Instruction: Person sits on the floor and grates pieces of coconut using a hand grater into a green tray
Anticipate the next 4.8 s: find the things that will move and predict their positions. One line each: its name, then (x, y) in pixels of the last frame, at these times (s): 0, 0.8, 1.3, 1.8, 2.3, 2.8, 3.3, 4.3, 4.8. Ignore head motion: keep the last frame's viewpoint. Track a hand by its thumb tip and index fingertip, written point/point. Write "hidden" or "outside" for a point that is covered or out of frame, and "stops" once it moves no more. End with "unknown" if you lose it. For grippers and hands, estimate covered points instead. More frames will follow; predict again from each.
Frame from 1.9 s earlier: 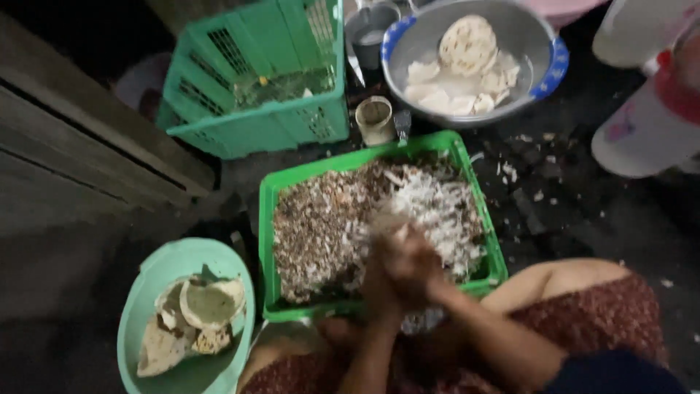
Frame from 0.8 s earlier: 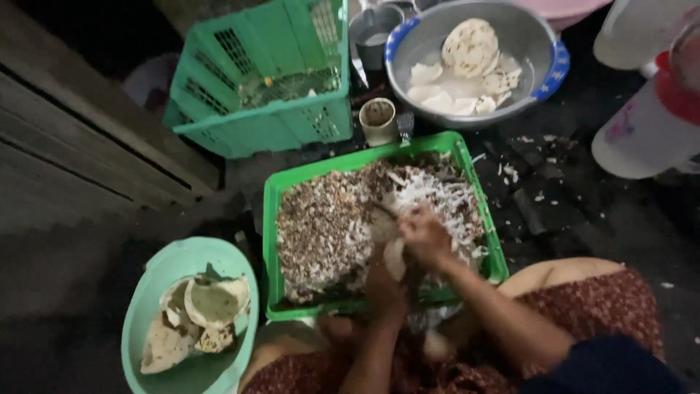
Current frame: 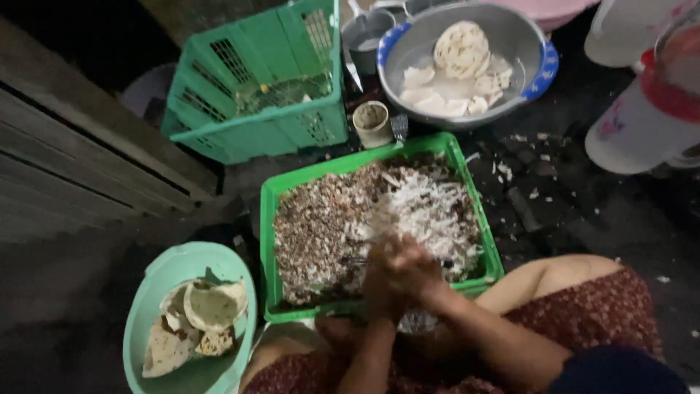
white coconut piece: (385, 227) (391, 245) (382, 223) (391, 239) (386, 223) (393, 237) (384, 235) (381, 222) (391, 244)
small dark hand grater: (367, 260) (399, 207) (366, 254) (393, 204) (370, 252) (389, 203) (364, 264) (372, 249) (387, 213)
left hand: (405, 269)/(380, 247) (394, 278)/(379, 250) (387, 255)/(385, 257) (404, 281)/(380, 244) (396, 272)/(385, 248) (406, 274)/(379, 233) (397, 269)/(381, 242) stops
right hand: (385, 253)/(391, 237) (402, 223)/(399, 222) (380, 255)/(372, 241) (391, 219)/(405, 211) (383, 258)/(386, 247) (392, 216)/(397, 216) (373, 255)/(374, 238) (390, 261)/(382, 249) (398, 226)/(391, 218)

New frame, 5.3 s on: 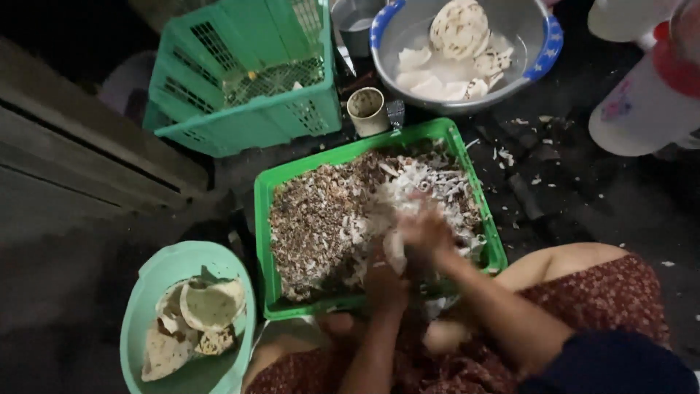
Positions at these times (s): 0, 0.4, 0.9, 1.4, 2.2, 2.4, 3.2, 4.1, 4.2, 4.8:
white coconut piece: (390, 241) (392, 249) (386, 240) (395, 252) (384, 226) (390, 244) (391, 246) (390, 253) (390, 232) (387, 228)
small dark hand grater: (390, 210) (386, 218) (365, 267) (401, 217) (373, 248) (382, 235) (397, 210) (385, 228) (366, 262) (363, 260)
left hand: (394, 273)/(383, 247) (407, 283)/(385, 243) (403, 269)/(400, 258) (401, 282)/(383, 251) (403, 281)/(385, 248) (403, 269)/(378, 245) (400, 267)/(382, 242) (404, 280)/(380, 240) (402, 275)/(378, 241) (401, 265)/(391, 255)
right hand: (398, 234)/(399, 224) (392, 232)/(393, 232) (392, 259)/(381, 244) (405, 230)/(401, 232) (381, 258)/(380, 244) (399, 219)/(401, 220) (395, 225)/(395, 217) (388, 243)/(388, 229) (382, 257)/(384, 237) (384, 252)/(386, 246)

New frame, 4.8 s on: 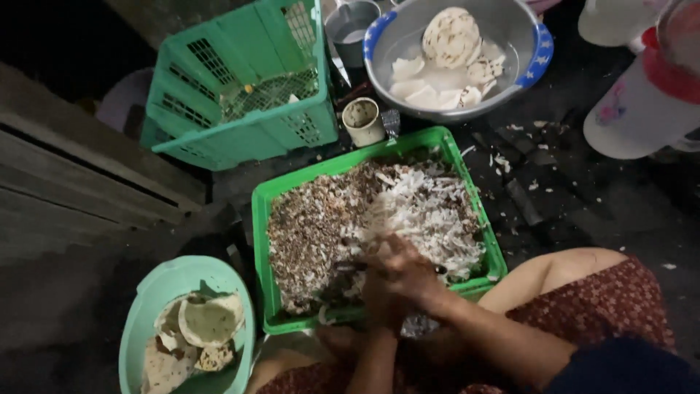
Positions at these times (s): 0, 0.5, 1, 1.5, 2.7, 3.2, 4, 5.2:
white coconut piece: (381, 231) (385, 249) (378, 246) (382, 237) (391, 246) (389, 254) (385, 247) (381, 251)
small dark hand grater: (358, 265) (375, 219) (375, 240) (360, 260) (400, 204) (393, 215) (376, 254) (374, 216)
left hand: (396, 268)/(385, 258) (398, 274)/(381, 248) (394, 271)/(388, 246) (394, 275)/(375, 253) (408, 266)/(373, 240) (427, 292)/(391, 247) (414, 281)/(381, 255) (406, 272)/(382, 241)
right hand: (378, 256)/(380, 250) (384, 240)/(386, 233) (394, 228)/(398, 219) (368, 254)/(371, 242) (401, 226)/(397, 219) (392, 241)/(393, 228) (378, 260)/(377, 255) (382, 237)/(381, 232)

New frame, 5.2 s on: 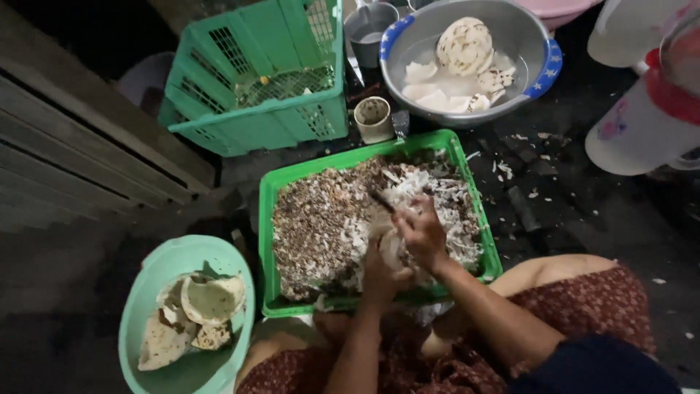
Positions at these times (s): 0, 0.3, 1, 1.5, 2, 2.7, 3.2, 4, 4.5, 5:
small dark hand grater: (386, 206) (405, 202) (387, 240) (392, 212) (385, 214) (394, 213) (379, 229) (383, 235) (401, 206) (381, 235)
left hand: (413, 263)/(393, 231) (422, 268)/(396, 233) (411, 263)/(396, 234) (420, 283)/(381, 233) (412, 272)/(388, 233) (414, 265)/(386, 230) (373, 251)/(381, 234) (405, 276)/(389, 237) (412, 277)/(382, 233) (398, 274)/(389, 241)
right hand: (393, 227)/(393, 222) (408, 226)/(404, 226) (387, 248)/(386, 238) (397, 225)/(398, 230) (396, 230)/(399, 232) (402, 227)/(407, 215) (383, 246)/(389, 229) (395, 239)/(410, 212) (401, 218)/(398, 218) (376, 243)/(376, 234)

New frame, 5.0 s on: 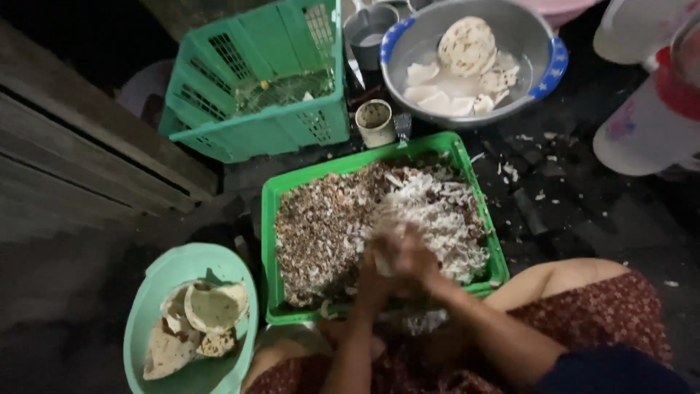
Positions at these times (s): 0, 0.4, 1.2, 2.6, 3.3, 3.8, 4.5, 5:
white coconut piece: (386, 239) (389, 256) (385, 230) (390, 235) (393, 250) (387, 230) (392, 249) (390, 236)
small dark hand grater: (382, 244) (387, 232) (367, 265) (375, 234) (398, 211) (372, 261) (393, 214) (379, 260)
left hand: (399, 282)/(390, 250) (420, 284)/(382, 242) (401, 287)/(390, 261) (409, 270)/(394, 237) (415, 287)/(387, 245) (399, 288)/(389, 273) (418, 286)/(387, 236) (407, 273)/(390, 246)
right hand: (377, 253)/(376, 243) (378, 250)/(377, 232) (376, 264)/(377, 248) (390, 248)/(390, 228) (405, 231)/(406, 230) (383, 265)/(379, 252) (390, 231)/(392, 220) (387, 271)/(389, 258)

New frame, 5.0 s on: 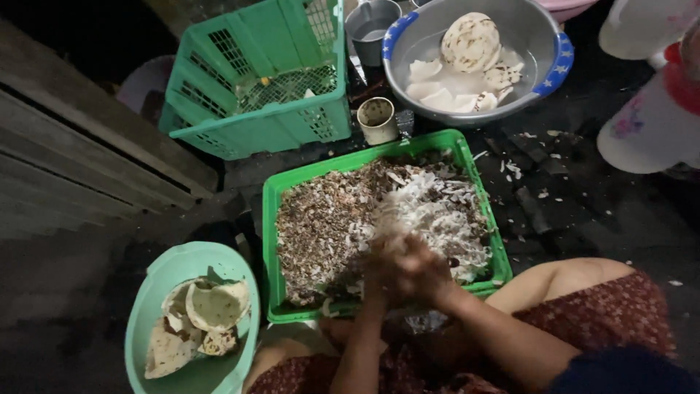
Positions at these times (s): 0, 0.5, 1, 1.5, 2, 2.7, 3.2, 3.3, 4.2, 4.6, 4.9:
white coconut piece: (390, 231) (393, 254) (387, 241) (389, 244) (387, 234) (387, 229) (394, 239) (390, 243) (386, 229) (391, 250) (391, 224)
small dark hand grater: (378, 255) (387, 221) (366, 276) (389, 208) (367, 259) (381, 251) (381, 254) (390, 243) (368, 259) (379, 220) (377, 242)
left hand: (407, 268)/(390, 241) (421, 281)/(397, 245) (413, 282)/(388, 247) (416, 279)/(383, 237) (413, 274)/(373, 232) (409, 255)/(392, 228) (403, 268)/(397, 248) (402, 275)/(394, 251) (400, 279)/(384, 237) (405, 269)/(383, 237) (395, 269)/(389, 250)
right hand: (386, 267)/(389, 253) (394, 233)/(398, 230) (382, 280)/(387, 281) (395, 219)/(399, 218) (377, 277)/(367, 254) (391, 268)/(398, 238) (397, 250)/(386, 230) (394, 257)/(395, 242) (382, 261)/(380, 253) (387, 236)/(389, 229) (388, 237)/(385, 228)

